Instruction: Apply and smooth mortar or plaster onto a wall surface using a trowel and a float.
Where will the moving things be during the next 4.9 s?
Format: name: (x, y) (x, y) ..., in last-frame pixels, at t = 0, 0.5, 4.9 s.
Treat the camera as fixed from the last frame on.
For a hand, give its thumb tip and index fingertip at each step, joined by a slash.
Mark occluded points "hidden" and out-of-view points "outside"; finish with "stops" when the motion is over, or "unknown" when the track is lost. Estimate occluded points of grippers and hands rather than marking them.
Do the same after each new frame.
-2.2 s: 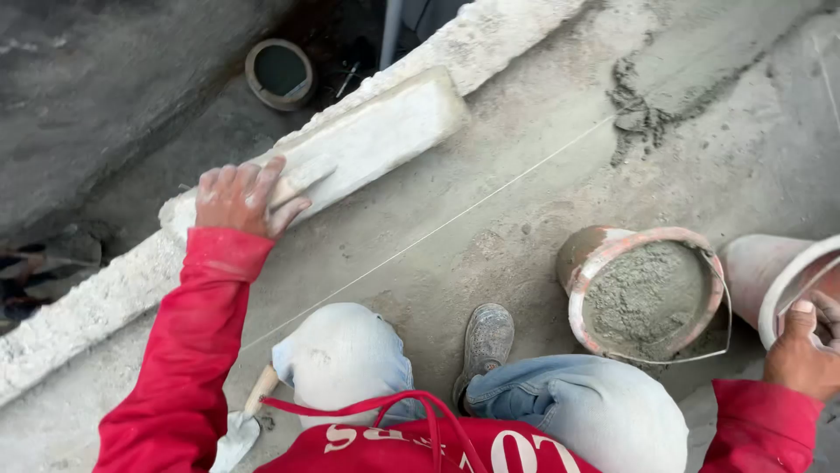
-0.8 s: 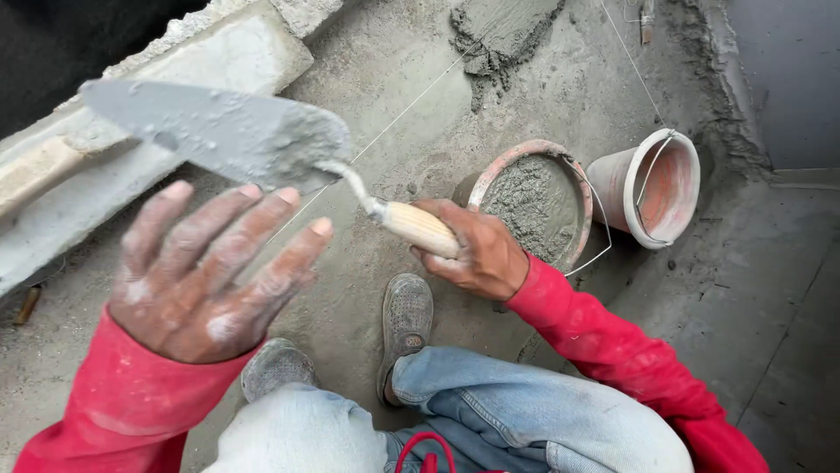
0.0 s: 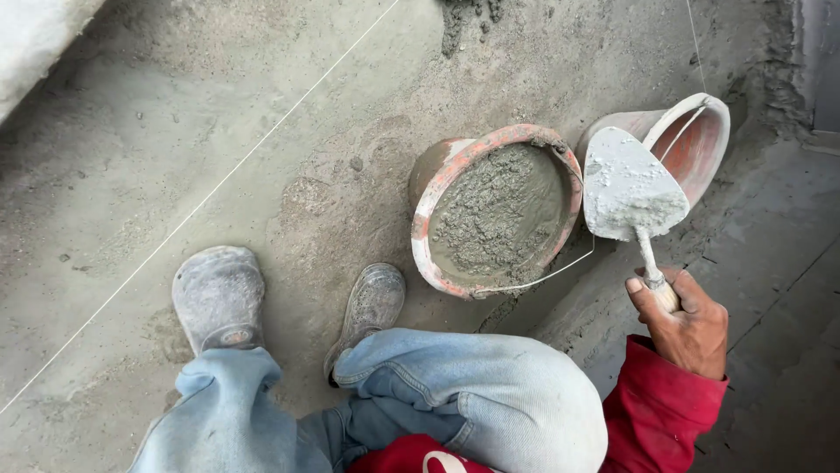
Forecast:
long white plastering float with wooden handle: (33, 39) (18, 211) (49, 54)
pointed steel trowel with wooden handle: (639, 210) (585, 275) (539, 35)
right hand: (633, 283)/(645, 279) (601, 330)/(622, 315) (562, 75)/(559, 84)

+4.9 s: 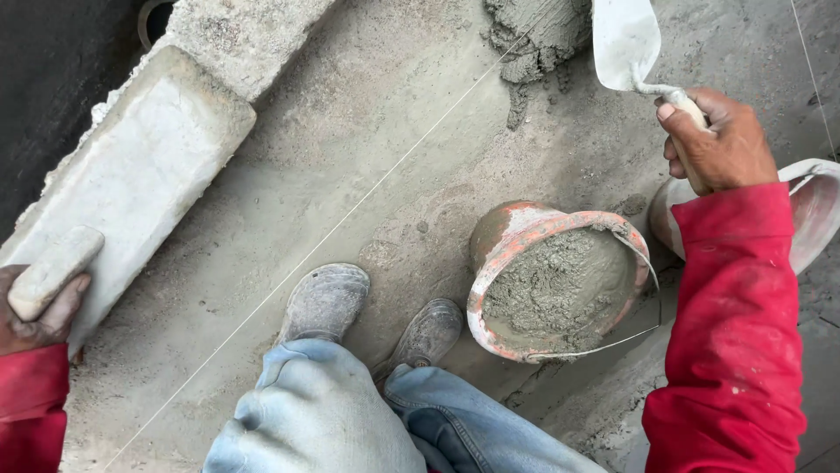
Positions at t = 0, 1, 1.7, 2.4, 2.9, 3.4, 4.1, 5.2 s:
long white plastering float with wooden handle: (115, 204) (121, 228) (137, 298) hidden hidden (139, 246) outside outside
pointed steel trowel with wooden handle: (637, 68) (590, 347) outside (615, 28) (591, 39) (568, 49) (670, 242) (647, 253)
left hand: (83, 281)/(38, 281) (92, 313)/(52, 310) (104, 361)/(101, 347) unknown
right hand: (664, 113)/(660, 119) (628, 408)/(621, 384) outside outside outside (599, 90)/(616, 88) (656, 286)/(651, 286) (635, 297)/(633, 296)

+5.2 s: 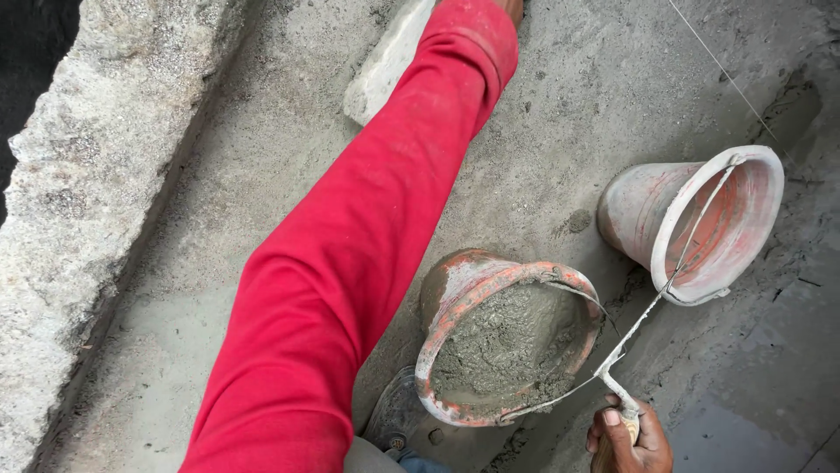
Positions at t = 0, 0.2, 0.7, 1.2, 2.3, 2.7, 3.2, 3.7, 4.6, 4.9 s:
long white plastering float with wooden handle: (394, 59) (401, 51) (410, 91) (375, 36) (288, 307) (197, 198) (201, 217) (203, 228) (261, 195) (253, 191)
pointed steel trowel with wooden handle: (619, 352) (624, 360) (603, 349) hidden (397, 445) (544, 395) (574, 381) (586, 381) (594, 430) (571, 425)
left hand: (442, 61)/outside (440, 81)/(466, 21) (402, 117)/(428, 63) (455, 38)/(458, 15) (229, 458)/(174, 341) (186, 307)/(121, 241) (218, 282)/(209, 245) (314, 278)/(288, 238) (238, 309)/(207, 286) (242, 289)/(203, 247)
right hand: (613, 409)/(611, 401) (619, 411)/(617, 400) (605, 410)/(600, 398) (607, 416)/(605, 405) outside/(427, 422) (536, 454)/(544, 397) (557, 442)/(560, 392) (565, 438)/(569, 384) outside/(609, 434) (576, 460)/(584, 428)

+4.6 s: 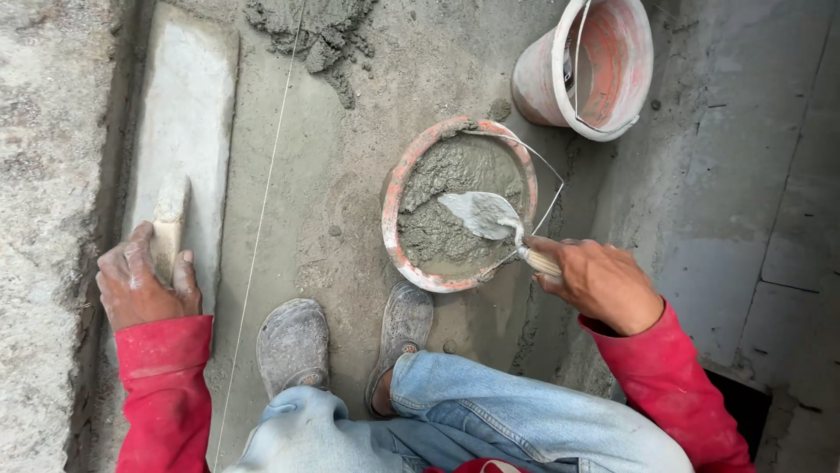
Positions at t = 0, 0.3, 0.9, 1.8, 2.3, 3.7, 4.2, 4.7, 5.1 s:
long white plastering float with wooden handle: (181, 171) (175, 173) (155, 167) (146, 169) (137, 179) (141, 180) (136, 178) (145, 173) (142, 170)
pointed steel trowel with wooden handle: (499, 223) (486, 234) (460, 205) (466, 250) stops
clear plastic cup with red label: hidden hidden hidden hidden (563, 75) (525, 213) (527, 210) (605, 92) (581, 84)
left hand: (185, 259)/(148, 238) (185, 244)/(135, 210) (175, 241)/(117, 209) (155, 252)/(106, 228) (147, 252)/(94, 223) (153, 244)/(100, 218) (149, 247)/(95, 219) (154, 244)/(103, 215) (154, 239)/(101, 214)
right hand: (541, 285)/(535, 244) (521, 281)/(515, 251) (474, 248)/(479, 218) (567, 91)/(570, 82) (574, 85)/(574, 80) (552, 249)/(552, 215) (550, 241)/(556, 213) (620, 117)/(632, 113) (566, 126)/(573, 113)

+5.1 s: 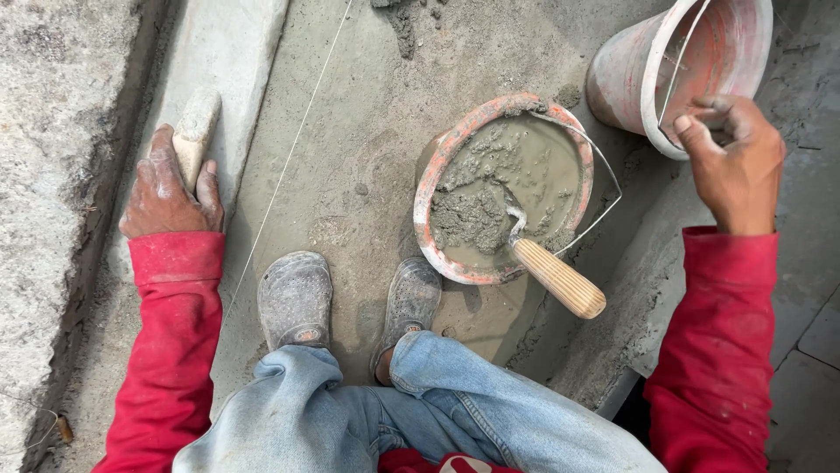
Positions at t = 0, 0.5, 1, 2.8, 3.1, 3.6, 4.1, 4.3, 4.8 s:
long white plastering float with wooden handle: (207, 92) (214, 84) (235, 69) (224, 84) (212, 85) (223, 103) (171, 178) (66, 191) (55, 187)
pointed steel trowel with wooden handle: (532, 252) (584, 230) (768, 136) (747, 170) (613, 203) (514, 274) (566, 237) (597, 217) (659, 175)
clear plastic cup with red label: (719, 80) (684, 66) stops
left hand: (210, 167)/(162, 132) (217, 159)/(168, 118) (231, 148)/(183, 111) (221, 160)/(180, 107) (375, 195)/(374, 160) (191, 192)/(146, 144) (152, 298)/(88, 246) (69, 331)/outside (62, 292)/outside
right hand: (686, 125)/(698, 111) (619, 315)/(614, 255) (777, 194)/(798, 181) (714, 237)/(740, 237) (626, 280)/(644, 247) (507, 282)/(501, 257) (577, 306)/(589, 270) (623, 297)/(628, 260) (666, 255)/(674, 223)

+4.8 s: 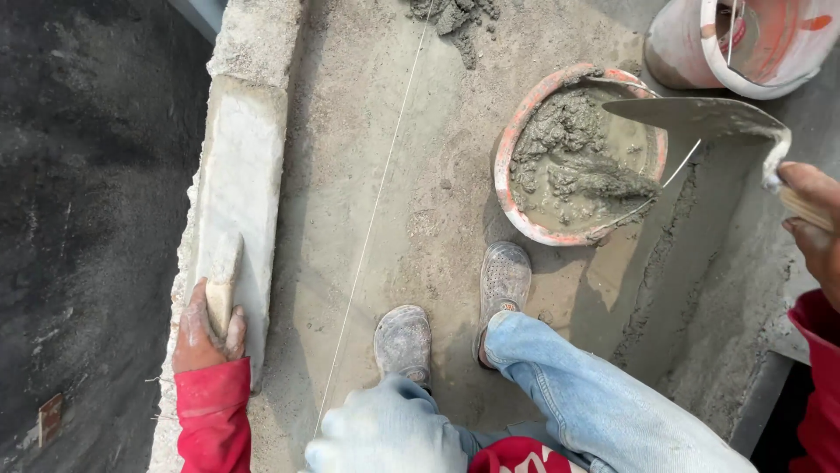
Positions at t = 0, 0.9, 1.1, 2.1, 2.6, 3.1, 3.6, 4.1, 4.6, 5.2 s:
long white plastering float with wooden handle: (236, 230) (221, 220) (222, 225) (230, 230) (235, 222) (230, 222) (229, 218) (230, 213) (246, 211) (246, 213)
pointed steel trowel with wooden handle: (735, 131) (604, 205) (579, 205) (607, 147) (653, 156) (599, 224) (637, 185) (560, 156) (397, 51) (388, 57)
left hand: (240, 305)/(201, 275) (231, 301)/(189, 279) (229, 302)/(186, 277) (238, 298)/(193, 268) (240, 296)/(196, 265) (235, 295)/(191, 263) (233, 293)/(189, 261) (236, 289)/(192, 256) (252, 289)/(207, 256) (255, 288)/(210, 256)
right hand: (774, 213)/(771, 177) (586, 238)/(585, 223) (571, 207)/(564, 200) (623, 186)/(625, 156) (673, 215)/(693, 182) (593, 225)/(580, 214) (646, 243)/(643, 214) (569, 220)/(563, 180) (403, 94)/(390, 84) (405, 96)/(385, 84)

